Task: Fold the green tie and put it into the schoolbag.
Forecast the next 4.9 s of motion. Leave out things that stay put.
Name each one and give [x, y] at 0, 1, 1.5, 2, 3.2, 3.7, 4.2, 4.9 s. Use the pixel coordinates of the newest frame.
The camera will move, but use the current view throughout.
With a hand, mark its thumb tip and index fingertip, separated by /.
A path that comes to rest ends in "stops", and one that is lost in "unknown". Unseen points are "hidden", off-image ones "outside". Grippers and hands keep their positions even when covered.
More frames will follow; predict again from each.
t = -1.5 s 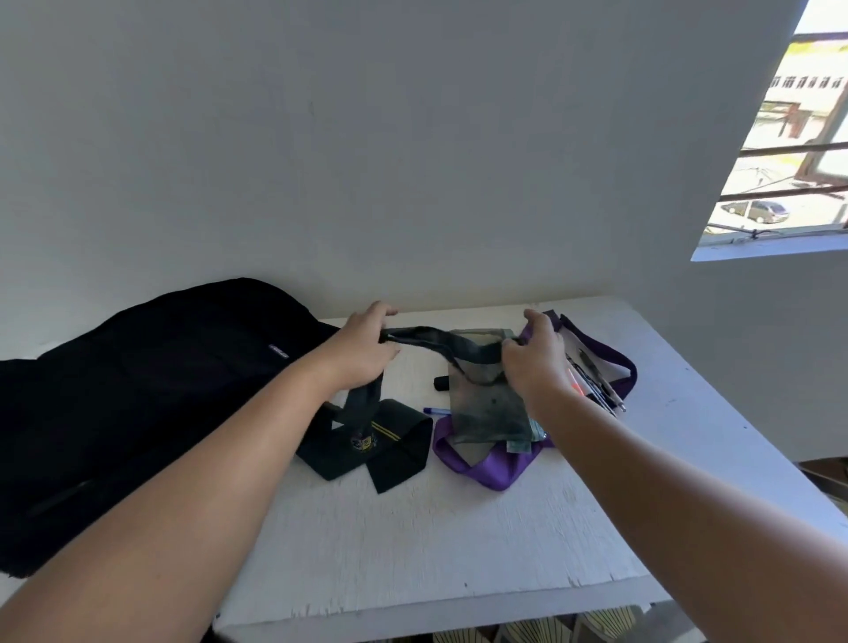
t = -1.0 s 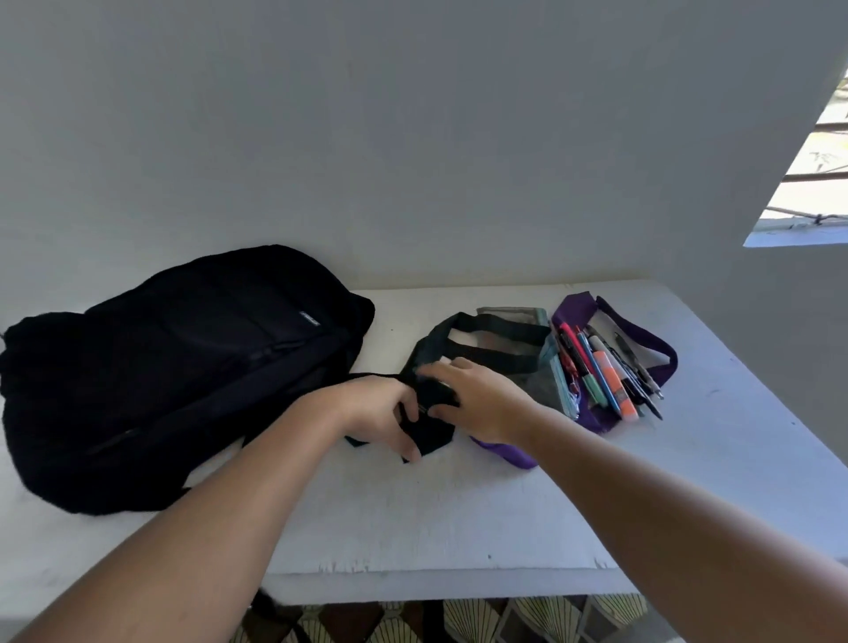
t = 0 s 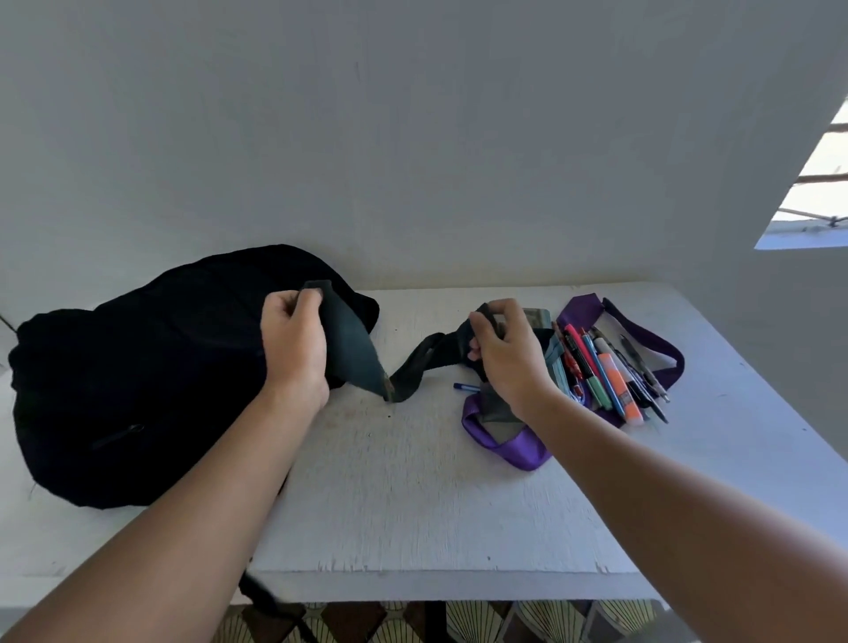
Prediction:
dark green tie: [398, 371] [375, 395] [372, 371] [406, 398] [450, 370] [444, 368] [403, 338] [417, 341]
left hand: [313, 289]/[311, 300] [347, 348]/[355, 346] [315, 310]/[326, 318] [351, 312]/[319, 304] [425, 267]/[454, 271] [391, 251]/[432, 267] [313, 244]/[344, 245] [448, 364]/[432, 373]
right hand: [478, 314]/[478, 316] [406, 390]/[387, 372] [387, 356]/[410, 357] [422, 336]/[422, 331] [424, 277]/[448, 272] [398, 287]/[404, 299] [399, 362]/[397, 348] [443, 323]/[448, 313]

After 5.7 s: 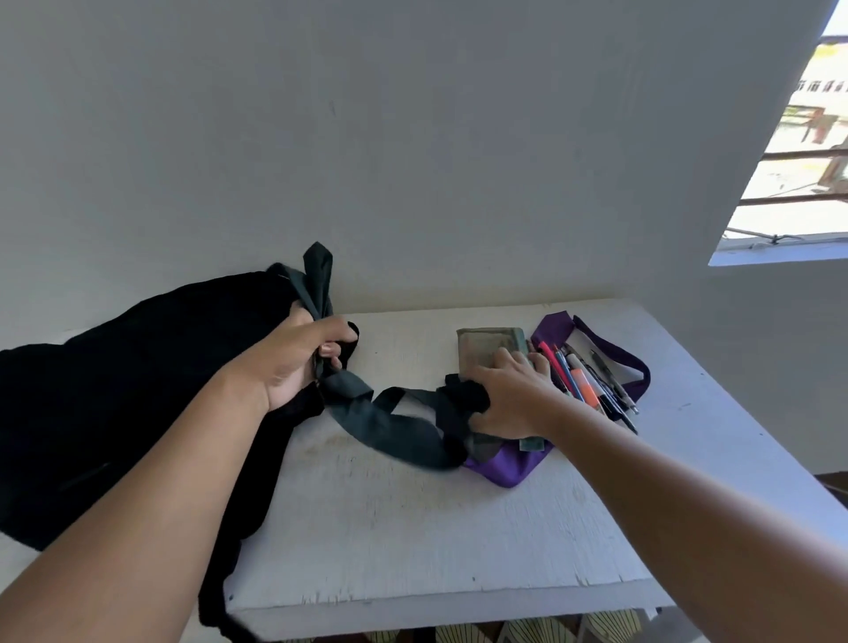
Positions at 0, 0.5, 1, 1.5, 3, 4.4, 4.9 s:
dark green tie: [364, 411] [380, 396] [397, 376] [434, 376] [484, 331] [433, 338] [458, 324]
left hand: [358, 327]/[335, 311] [411, 315]/[425, 317] [444, 329]/[444, 324] [463, 314]/[475, 312] [471, 331]/[464, 306] [408, 244]/[438, 222] [430, 320]/[460, 301]
right hand: [467, 419]/[461, 374] [400, 310]/[399, 303] [434, 289]/[427, 287] [458, 295]/[468, 281] [481, 304]/[480, 302] [446, 280]/[439, 290] [465, 245]/[457, 250]

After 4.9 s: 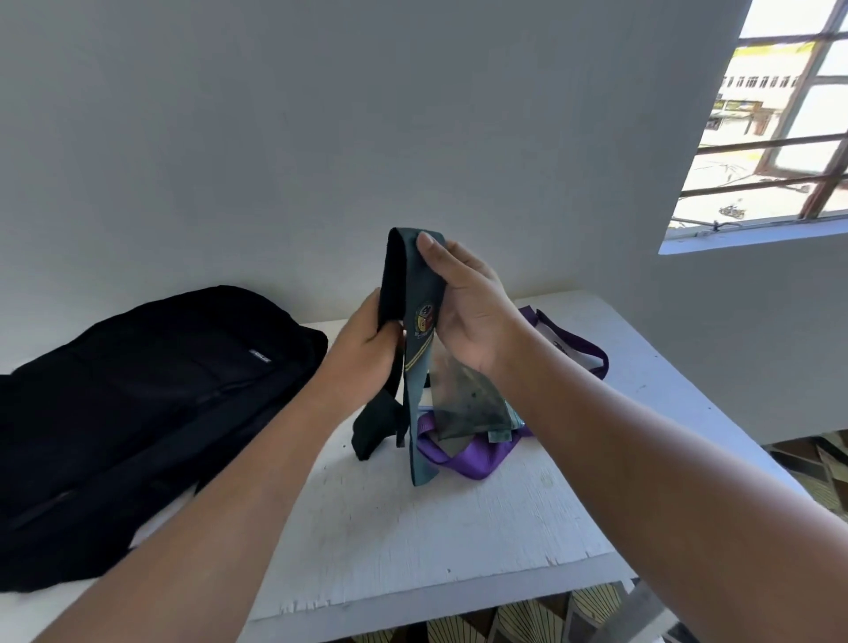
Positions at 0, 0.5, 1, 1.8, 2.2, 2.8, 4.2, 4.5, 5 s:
dark green tie: [417, 325] [414, 340] [398, 323] [452, 331] [442, 327] [419, 327] [239, 457] [212, 410] hidden
black backpack: [139, 418] [139, 418] [139, 418] [139, 418] [139, 418] [139, 418] [140, 414] [128, 409] [142, 396]
left hand: [391, 322]/[418, 302] [425, 348]/[435, 340] [353, 319]/[371, 303] [425, 306]/[426, 275] [418, 310]/[421, 300] [411, 306]/[420, 297] [158, 392]/[158, 390] [145, 355]/[142, 369] [84, 318]/[91, 327]
right hand: [417, 248]/[411, 253] [437, 242]/[434, 249] [464, 299]/[465, 310] [458, 312]/[451, 314] [457, 290]/[448, 287] [422, 312]/[424, 296] [217, 440]/[211, 448] [197, 383]/[200, 385] [153, 346]/[171, 339]

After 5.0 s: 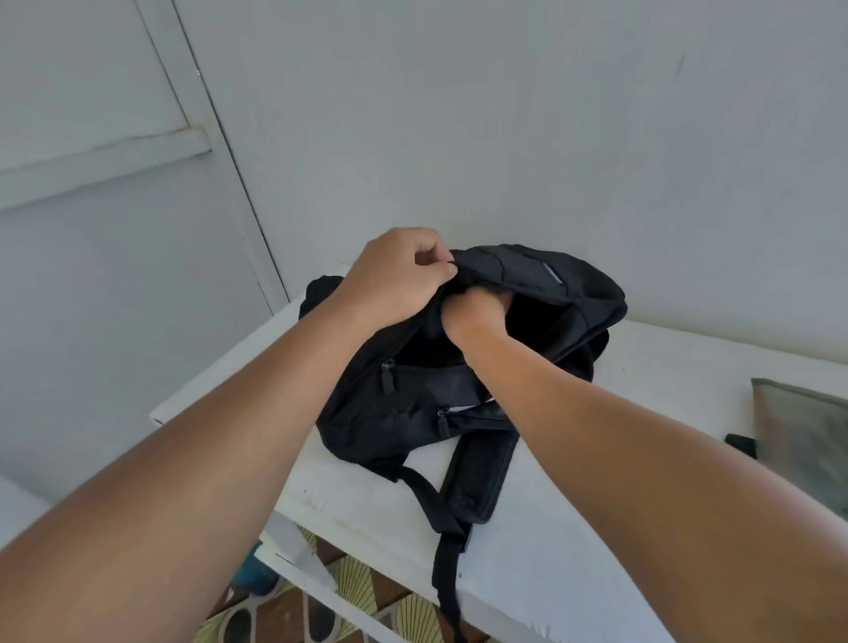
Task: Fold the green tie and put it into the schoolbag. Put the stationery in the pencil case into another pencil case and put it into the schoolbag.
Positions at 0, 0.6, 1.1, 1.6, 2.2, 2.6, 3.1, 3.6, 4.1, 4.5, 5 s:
black backpack: [457, 345] [450, 356] [479, 369] stops
gray mesh pencil case with teal zipper: [806, 437] [806, 437] [806, 437] [840, 480] [718, 383] [655, 434] [660, 437] [660, 431] [665, 433] [649, 427] [650, 433]
short black marker: [741, 445] [741, 445] [741, 445] [741, 445] [741, 445] [741, 445] [741, 445] [738, 444] [736, 443] [678, 420] [675, 440]
dark blue pen: [735, 482] [735, 482] [735, 482] [735, 482] [735, 482] [757, 485] [797, 488] outside outside stops
left hand: [449, 262]/[450, 272] [480, 291]/[478, 292] [732, 373]/[734, 384] [831, 501]/[781, 454] [816, 373]/[671, 361] [688, 450]/[614, 406] [681, 440]/[651, 428] [671, 434]/[640, 406] [662, 423]/[642, 425] [654, 400]/[634, 418] [674, 396]/[646, 390]
right hand: [466, 297]/[475, 293] [462, 343]/[465, 359] [805, 412]/[766, 394] outside [741, 407]/[732, 402] [713, 507]/[689, 473] [701, 492]/[704, 453] [706, 463]/[709, 454] [771, 465]/[772, 439] [680, 427]/[689, 435] [764, 453]/[766, 447]

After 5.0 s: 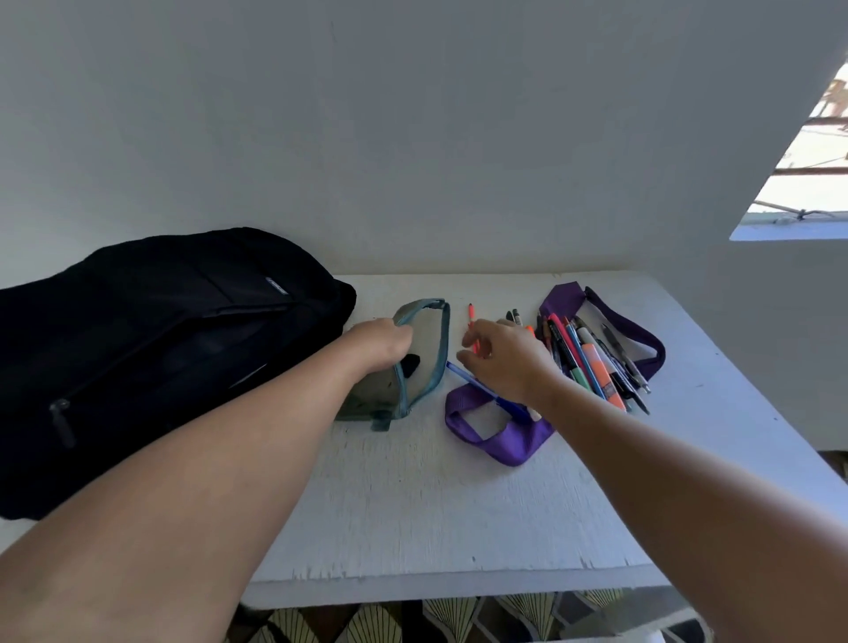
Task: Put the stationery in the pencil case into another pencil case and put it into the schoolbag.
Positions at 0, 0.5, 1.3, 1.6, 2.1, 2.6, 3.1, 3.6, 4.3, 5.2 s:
gray mesh pencil case with teal zipper: [398, 365] [411, 362] [419, 370] [418, 369] [404, 369] [404, 358] [411, 359] [401, 358] [410, 362] [400, 370]
dark blue pen: [485, 390] [485, 390] [491, 355] [476, 351] [418, 352] hidden hidden hidden hidden hidden
orange-red pens: [473, 325] [473, 325] [473, 325] [473, 325] [473, 325] [469, 330] [466, 334] [437, 329] [444, 322] [408, 349]
left hand: [398, 327]/[386, 330] [400, 326]/[378, 335] [419, 346]/[393, 349] [420, 340]/[395, 343] [413, 325]/[384, 337] [402, 315]/[374, 332] [408, 318]/[382, 331] [406, 316]/[381, 326] [416, 323]/[392, 331] [410, 309]/[399, 338]
right hand: [459, 351]/[463, 346] [466, 358]/[466, 346] [497, 372]/[503, 356] [512, 374]/[510, 357] [463, 318]/[467, 331] [450, 326]/[456, 331] [466, 345]/[480, 353] [456, 346]/[468, 333] [463, 352]/[467, 351] [416, 357]/[413, 367]

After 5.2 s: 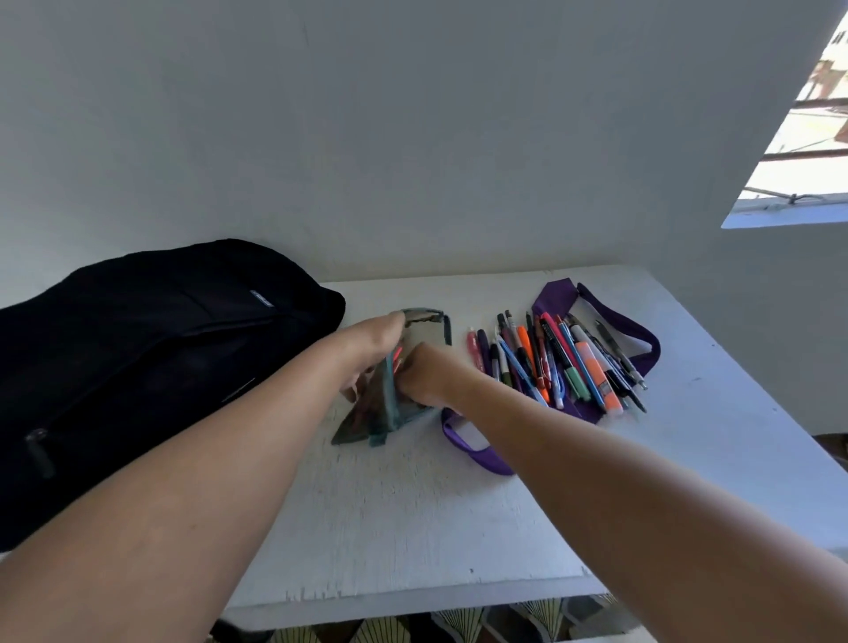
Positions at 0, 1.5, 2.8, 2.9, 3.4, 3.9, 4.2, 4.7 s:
gray mesh pencil case with teal zipper: [391, 378] [410, 382] [406, 385] [405, 385] [397, 380] [402, 382] [413, 386] [413, 387]
orange-red pens: [398, 357] [380, 402] hidden hidden hidden hidden hidden hidden
light blue pen: [519, 367] [479, 316] [423, 364] stops
pink and purple pens: [478, 350] [478, 350] [461, 351] [462, 345] [458, 325] [423, 343] hidden hidden
left hand: [398, 315]/[389, 345] [416, 331]/[422, 358] [410, 334]/[392, 351] [411, 335]/[391, 351] [407, 317]/[400, 349] [415, 322]/[414, 355] [432, 329]/[420, 351] [426, 330]/[407, 349]
right hand: [407, 365]/[405, 374] [490, 330]/[498, 334] [468, 362]/[479, 368] [471, 370]/[475, 373] [429, 343]/[430, 359] [428, 345]/[425, 361] [499, 358]/[512, 359] [483, 374]/[501, 373]

